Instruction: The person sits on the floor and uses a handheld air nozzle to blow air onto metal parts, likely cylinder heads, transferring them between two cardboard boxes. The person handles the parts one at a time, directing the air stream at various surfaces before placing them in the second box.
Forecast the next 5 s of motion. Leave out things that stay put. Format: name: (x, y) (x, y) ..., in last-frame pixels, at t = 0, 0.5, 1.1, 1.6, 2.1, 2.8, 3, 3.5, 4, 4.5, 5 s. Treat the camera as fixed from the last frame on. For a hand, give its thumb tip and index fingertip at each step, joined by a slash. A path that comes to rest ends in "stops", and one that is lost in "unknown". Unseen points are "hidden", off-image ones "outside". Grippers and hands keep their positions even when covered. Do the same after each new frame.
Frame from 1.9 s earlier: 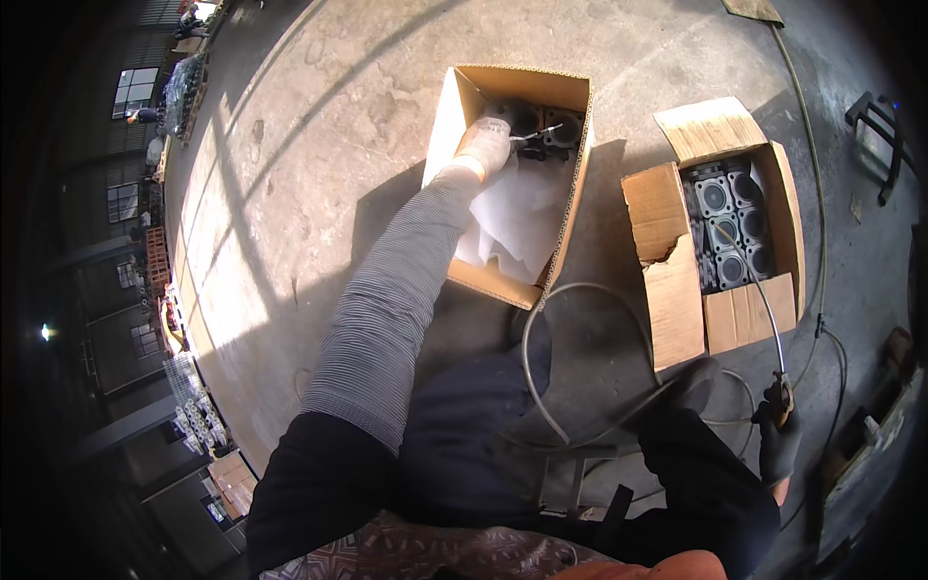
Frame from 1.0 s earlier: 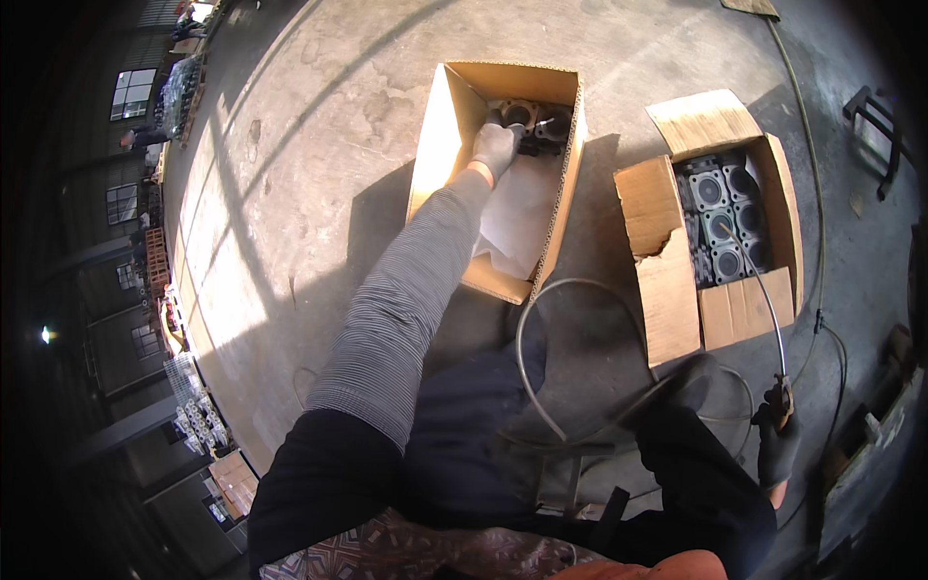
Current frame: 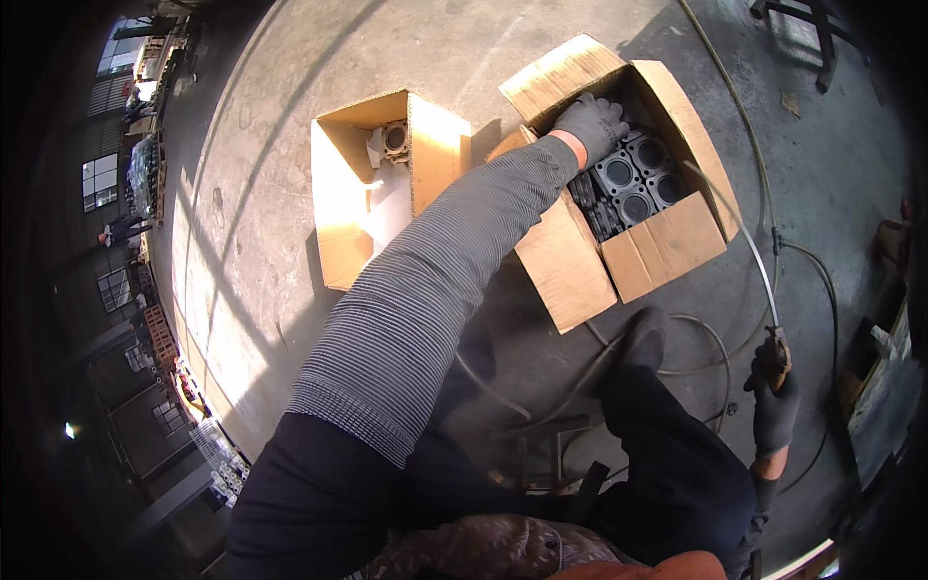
air blow gun with long nozzle: (776, 331) (755, 335) (797, 335) (787, 320) (803, 354) (799, 526) (758, 571) outside (778, 316) (718, 291) (701, 279)
finned metal engine cylinder: (597, 142) (603, 161) (638, 143) (635, 133) (643, 153) (612, 260) (615, 306) (552, 382) (353, 189) (391, 144) (391, 143)
left hand: (609, 134)/(614, 131) (608, 147)/(606, 148) (648, 146)/(649, 140) (643, 135)/(640, 130) (647, 156)/(649, 154) (586, 243)/(622, 233) (585, 295)/(622, 290) (510, 388)/(538, 349) (337, 187)/(334, 166) (396, 142)/(397, 139) (399, 166)/(395, 150)
right hand: (758, 369)/(761, 349) (755, 370)/(759, 346) (774, 365)/(784, 343) (766, 358)/(775, 332) (779, 392)/(784, 371) (769, 552)/(786, 541) outside outside (762, 376)/(764, 343) (707, 333)/(705, 304) (693, 323)/(691, 293)

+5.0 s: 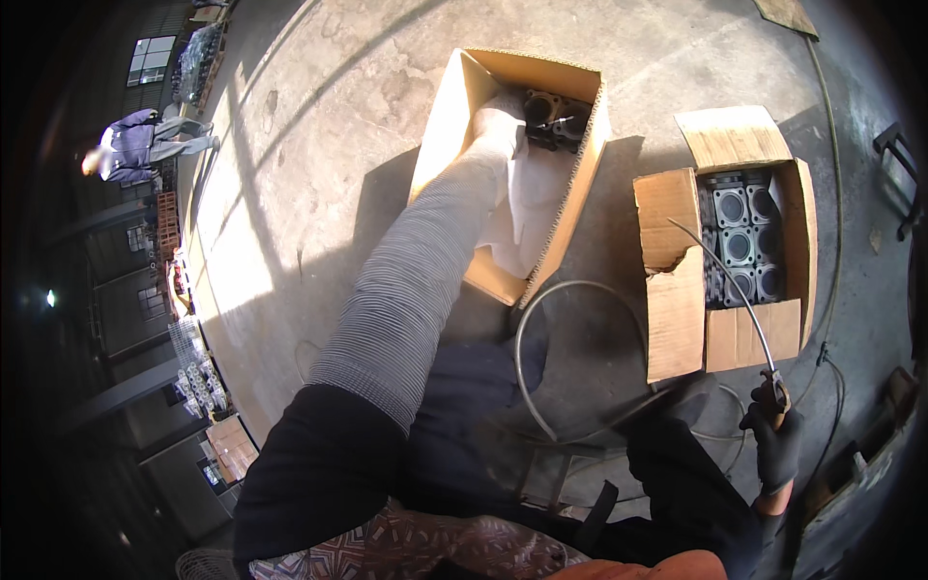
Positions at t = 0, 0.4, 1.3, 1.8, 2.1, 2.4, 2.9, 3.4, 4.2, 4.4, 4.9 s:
air blow gun with long nozzle: (774, 376) (771, 377) (771, 379) (776, 379) (821, 427) (849, 459) (785, 446) (784, 445) hidden hidden outside
finned metal engine cylinder: (741, 287) (741, 287) (741, 287) (741, 287) (741, 287) (741, 287) (741, 287) (744, 278) (706, 407) (633, 473) (555, 497)
white packing sheet: (528, 210) (528, 210) (524, 203) (531, 213) (506, 211) stops
left hand: (512, 137)/(512, 118) (520, 140)/(526, 99) (512, 147)/(502, 145) (514, 112)/(516, 110) (510, 134)/(498, 139) (694, 207)/(705, 184) (724, 247)/(729, 207) (728, 275)/(731, 260) (701, 330)/(717, 313) (645, 389)/(672, 380) (572, 425)/(584, 399)
right hand: (755, 411)/(761, 384) (752, 412)/(759, 385) (751, 414)/(759, 384) (753, 412)/(763, 381) (790, 461)/(808, 429) (814, 478)/(823, 470) (766, 472)/(773, 463) (766, 471)/(774, 462) outside unknown

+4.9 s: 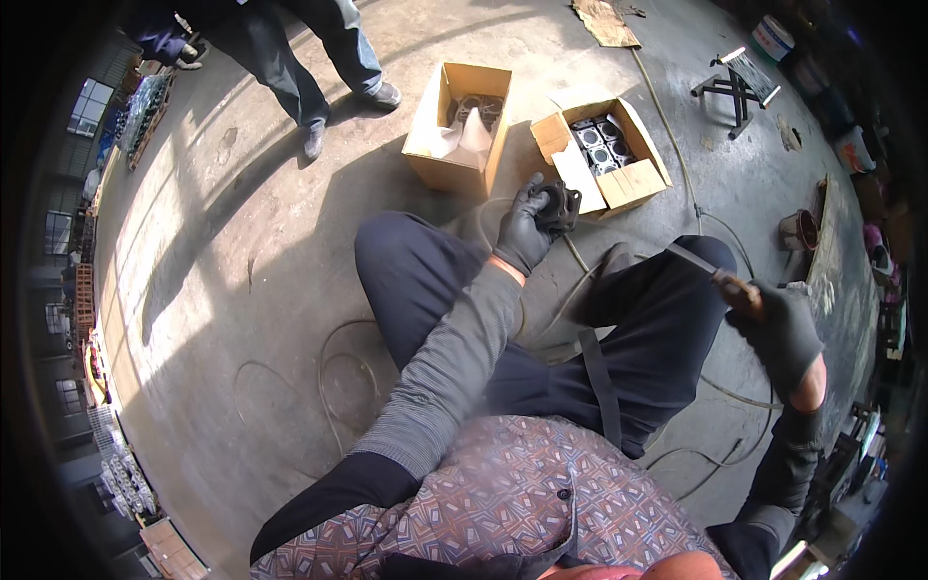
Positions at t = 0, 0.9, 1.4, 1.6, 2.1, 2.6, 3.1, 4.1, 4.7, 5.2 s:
air blow gun with long nozzle: (722, 277) (739, 210) (684, 205) (674, 207) (663, 208) (662, 202) (659, 197) (658, 197) (660, 207) (659, 206)
finned metal engine cylinder: (555, 206) (516, 145) (450, 103) stops
left hand: (542, 199)/(542, 178) (509, 144)/(518, 132) (445, 110)/(442, 105) (446, 116)/(445, 110) (447, 131)/(445, 121) (450, 125)/(452, 112) (450, 124)/(451, 112) (448, 120)/(445, 116) stops
right hand: (743, 313)/(749, 296) (749, 240)/(742, 231) (681, 223)/(675, 212) (674, 222)/(667, 215) (665, 223)/(663, 220) (664, 221)/(661, 217) stops

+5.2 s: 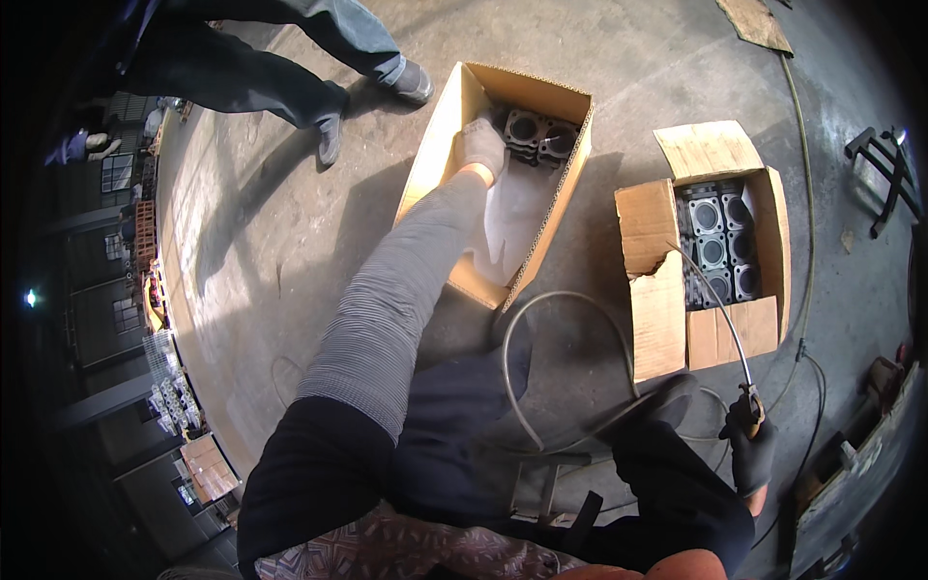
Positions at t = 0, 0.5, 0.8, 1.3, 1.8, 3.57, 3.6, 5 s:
air blow gun with long nozzle: (751, 389) (750, 387) (753, 385) (777, 381) (801, 350) (813, 425) (815, 429) (835, 394)
finned metal engine cylinder: (492, 120) (483, 149) (488, 147) (503, 134) (516, 133) (493, 128) (491, 127) hidden
cardboard box with torn flap: (703, 249) (703, 249) (703, 249) (703, 249) (703, 249) (703, 249) (703, 249) (721, 272)
left hand: (492, 137)/(487, 128) (475, 158)/(470, 153) (483, 154)/(480, 152) (505, 148)/(501, 139) (524, 146)/(523, 147) (496, 143)/(490, 130) (494, 141)/(490, 128) (743, 406)/(742, 392)
right hand: (734, 419)/(736, 406) (731, 418)/(733, 404) (733, 415)/(736, 402) (753, 414)/(761, 396) (778, 385)/(784, 377) (779, 446)/(790, 429) (779, 448)/(791, 431) (808, 434)/(817, 408)

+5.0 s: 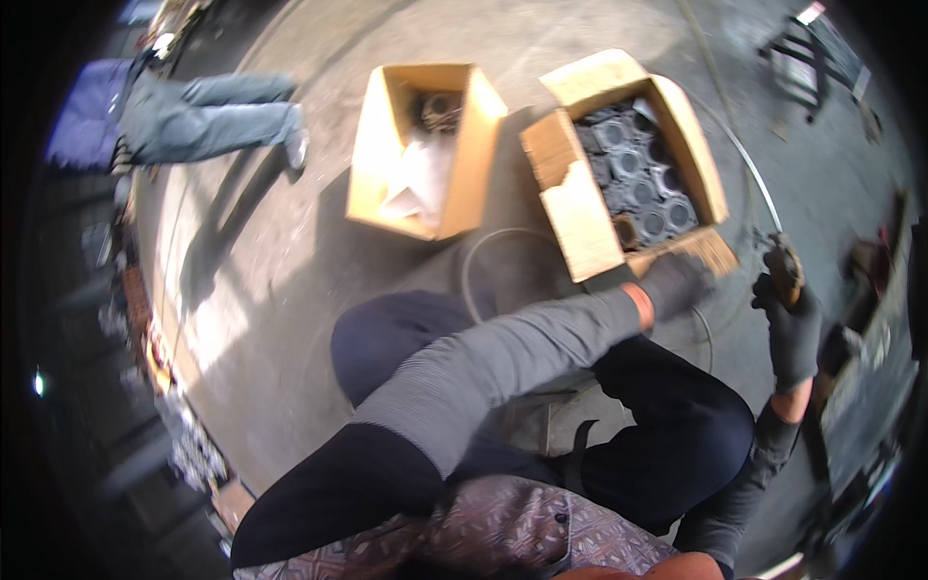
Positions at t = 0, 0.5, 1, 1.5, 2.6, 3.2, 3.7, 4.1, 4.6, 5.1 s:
air blow gun with long nozzle: (780, 241) (720, 218) (717, 223) (719, 223) (733, 460) (706, 557) (693, 546) (707, 525) (693, 436) (758, 212)
rust-stained metal engine cylinder: (626, 231) (626, 231) (626, 231) (642, 233) (576, 295) (538, 328) (540, 321) (536, 322) (529, 306) (385, 144)
left hand: (701, 293)/(698, 282) (651, 317)/(653, 303) (645, 227)/(652, 188) (643, 227)/(647, 213) (569, 250)/(584, 253) (539, 279)/(562, 280) (536, 279)/(556, 276) (542, 280)/(557, 278) (530, 266)/(540, 268) (391, 133)/(388, 117)
right hand: (765, 287)/(767, 262) (698, 238)/(693, 233) (695, 242)/(692, 235) (698, 242)/(693, 237) (739, 497)/(752, 477) (698, 566)/(717, 543) (687, 568)/(707, 545) (688, 547)/(702, 532) (717, 471)/(726, 459) (741, 260)/(743, 230)

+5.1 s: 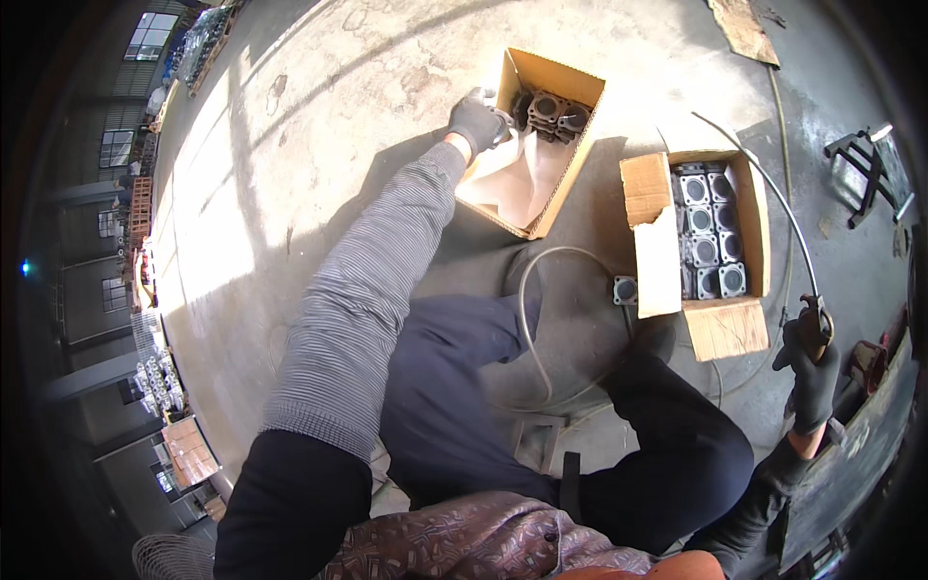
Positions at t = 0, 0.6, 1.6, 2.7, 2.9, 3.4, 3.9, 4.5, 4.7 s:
air blow gun with long nozzle: (816, 302) (768, 271) (766, 248) (762, 258) (773, 261) (729, 282) (707, 273) stops
rust-stained metal engine cylinder: (496, 125) (516, 112) (556, 152) stops
white packing sheet: (519, 177) (519, 177) (519, 177) (531, 183) (523, 179) (515, 155) (540, 172) stops
left hand: (498, 116)/(498, 99) (515, 120)/(513, 107) (566, 162)/(562, 157) (521, 127)/(518, 124) (513, 127)/(510, 125) (549, 202)/(541, 197) (530, 132)/(533, 133) (534, 131)/(519, 115) (531, 142)/(531, 144)
right hand: (791, 336)/(797, 312) (749, 306)/(751, 290) (752, 285)/(752, 277) (746, 295)/(747, 276) (755, 298)/(757, 281) (725, 305)/(748, 273) (651, 147)/(639, 127) (550, 115)/(535, 102) (553, 118)/(538, 104)

